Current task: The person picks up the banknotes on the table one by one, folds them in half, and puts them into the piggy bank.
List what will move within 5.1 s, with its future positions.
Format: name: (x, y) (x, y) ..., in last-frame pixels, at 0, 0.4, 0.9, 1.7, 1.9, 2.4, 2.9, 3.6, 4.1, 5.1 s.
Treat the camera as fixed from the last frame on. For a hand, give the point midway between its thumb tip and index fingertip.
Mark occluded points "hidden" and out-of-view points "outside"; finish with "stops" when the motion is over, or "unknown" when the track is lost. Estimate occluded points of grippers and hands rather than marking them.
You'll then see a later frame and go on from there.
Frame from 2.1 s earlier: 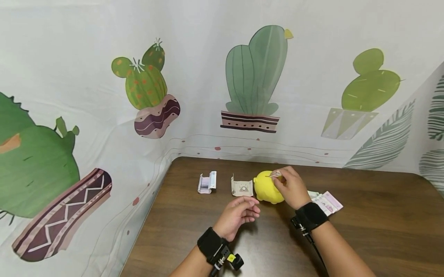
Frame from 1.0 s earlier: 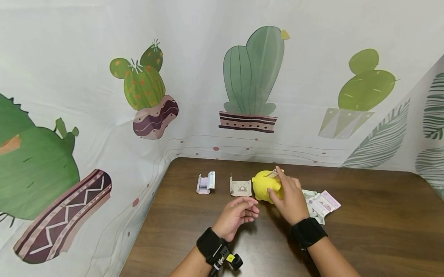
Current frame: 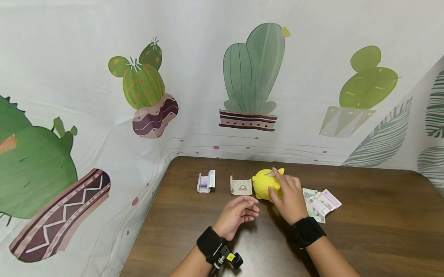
right hand: (268, 178) (267, 179) (266, 180) (265, 181) (265, 181) (265, 179) (265, 177) (265, 177) (270, 177) (299, 188)

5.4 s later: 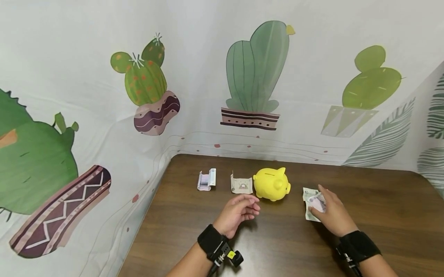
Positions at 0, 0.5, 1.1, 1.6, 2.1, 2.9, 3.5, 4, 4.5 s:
purple five-yuan banknote: (318, 202) (323, 203) (327, 201) (332, 200) (330, 196) (303, 195) (280, 196) (270, 203) (267, 204)
right hand: (310, 197) (318, 201) (323, 200) (329, 199) (327, 193) (298, 188) (276, 191) (266, 196) (269, 196)

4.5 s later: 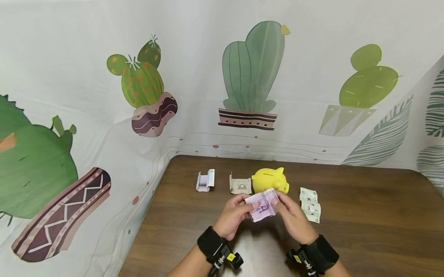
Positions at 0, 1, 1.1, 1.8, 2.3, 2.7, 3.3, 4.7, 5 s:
left hand: (253, 204) (256, 209) (256, 209) (250, 201) (248, 197) (248, 194) (251, 196) (251, 199) (251, 200)
right hand: (267, 196) (265, 200) (264, 201) (258, 205) (257, 207) (254, 207) (258, 203) stops

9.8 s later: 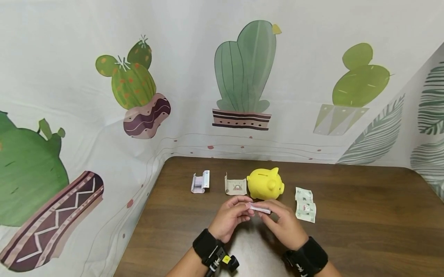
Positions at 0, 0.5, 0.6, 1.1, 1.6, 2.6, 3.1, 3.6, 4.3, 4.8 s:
purple five-yuan banknote: (260, 209) (260, 210) (260, 209) (261, 204) (270, 190) (271, 174) (271, 174) (269, 174) (266, 173) hidden
right hand: (252, 210) (252, 210) (252, 209) (254, 205) (262, 191) (266, 174) (265, 173) (263, 174) (260, 174) (256, 171)

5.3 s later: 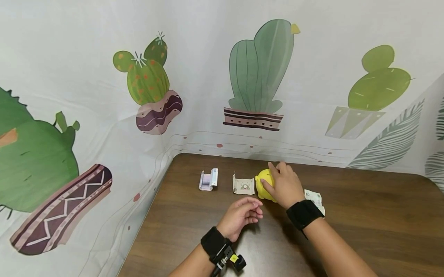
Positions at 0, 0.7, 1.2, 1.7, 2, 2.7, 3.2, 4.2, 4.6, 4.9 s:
right hand: (262, 171) (265, 174) (268, 182) (269, 183) (268, 181) (268, 179) (271, 183) (296, 200) (302, 204) (305, 206)

